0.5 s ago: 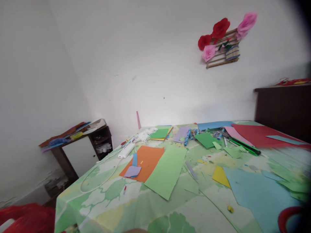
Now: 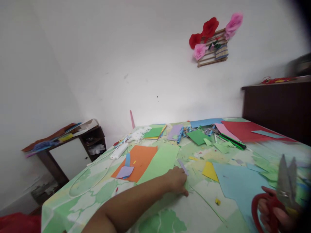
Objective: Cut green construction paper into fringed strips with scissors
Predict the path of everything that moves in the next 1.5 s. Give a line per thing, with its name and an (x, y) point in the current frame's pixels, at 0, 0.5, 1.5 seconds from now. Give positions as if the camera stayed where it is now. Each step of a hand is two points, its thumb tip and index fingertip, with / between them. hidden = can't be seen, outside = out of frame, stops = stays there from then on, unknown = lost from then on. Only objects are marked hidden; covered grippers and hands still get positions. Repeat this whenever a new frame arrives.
scissors with red and yellow handles: hidden (266, 186) (213, 164)
small light green paper piece: (189, 181) (199, 178) (183, 155)
left hand: (190, 197)/(187, 185) (209, 173)/(205, 178) (182, 168)/(188, 173)

